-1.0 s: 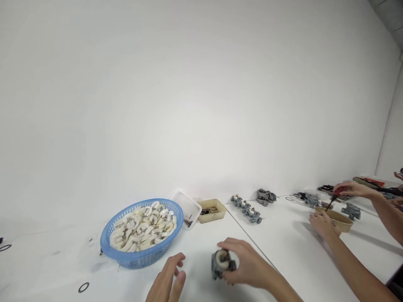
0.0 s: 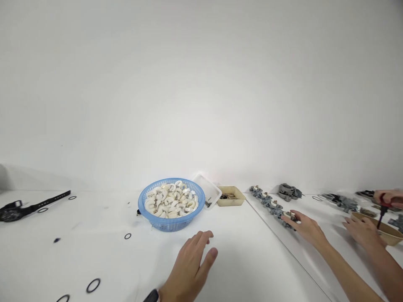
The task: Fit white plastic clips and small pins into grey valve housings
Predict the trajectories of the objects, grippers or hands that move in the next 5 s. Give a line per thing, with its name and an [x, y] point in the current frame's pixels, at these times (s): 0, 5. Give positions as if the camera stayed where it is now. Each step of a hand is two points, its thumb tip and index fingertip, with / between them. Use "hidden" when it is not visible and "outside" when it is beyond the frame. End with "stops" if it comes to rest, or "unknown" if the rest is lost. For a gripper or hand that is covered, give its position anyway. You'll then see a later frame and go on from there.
left hand: [213, 247]/[215, 240] [210, 258]/[211, 256]

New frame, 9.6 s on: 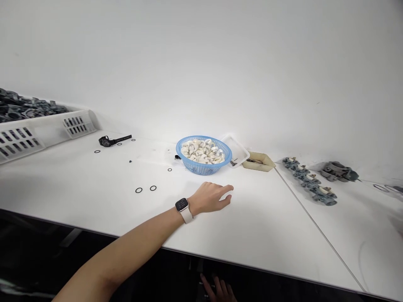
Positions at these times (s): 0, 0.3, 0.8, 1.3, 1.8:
right hand: [303, 266]/[291, 248] [288, 267]/[279, 255] [258, 272]/[256, 250] unknown

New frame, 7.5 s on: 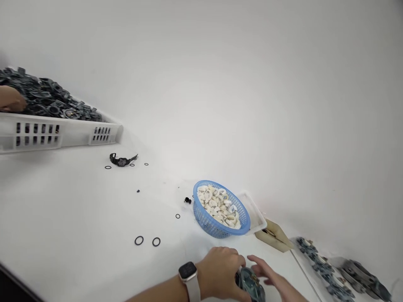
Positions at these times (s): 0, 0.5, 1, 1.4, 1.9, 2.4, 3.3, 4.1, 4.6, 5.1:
grey valve housing: [250, 285] [244, 274] [251, 288] [251, 291] [249, 288] [251, 289] [253, 287] stops
white plastic clip: hidden hidden [262, 251] [254, 263] [244, 278] [245, 285] [248, 280] stops
left hand: outside/[244, 272] [236, 290]/[242, 274] outside/[244, 274] outside/[243, 275] [250, 297]/[248, 278] outside/[243, 278] [250, 295]/[252, 277] [256, 290]/[259, 282] [253, 291]/[253, 280] [253, 290]/[254, 281]

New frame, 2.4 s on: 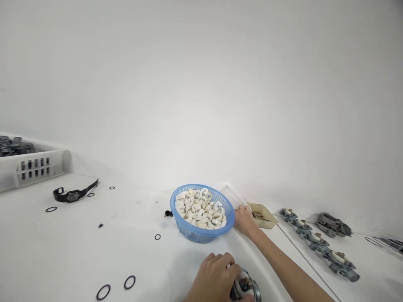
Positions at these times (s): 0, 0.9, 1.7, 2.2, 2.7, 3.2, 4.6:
left hand: outside/[237, 279] [243, 297]/[243, 276] [247, 290]/[249, 279] stops
right hand: [230, 219]/[233, 217] [230, 215]/[232, 213] [253, 267]/[249, 262] [252, 268]/[246, 261] [251, 266]/[246, 260] [250, 269]/[245, 262] [256, 292]/[251, 276]

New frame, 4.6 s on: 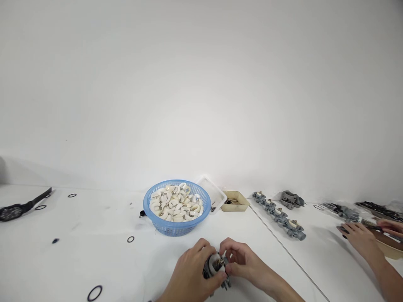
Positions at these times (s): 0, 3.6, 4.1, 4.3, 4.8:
grey valve housing: [216, 268] [317, 254] stops
left hand: [218, 272]/[218, 262] [214, 258]/[212, 252] [215, 257]/[212, 254] [217, 261]/[214, 257] [219, 263]/[216, 257]
right hand: [225, 270]/[222, 257] [299, 219]/[293, 227] unknown

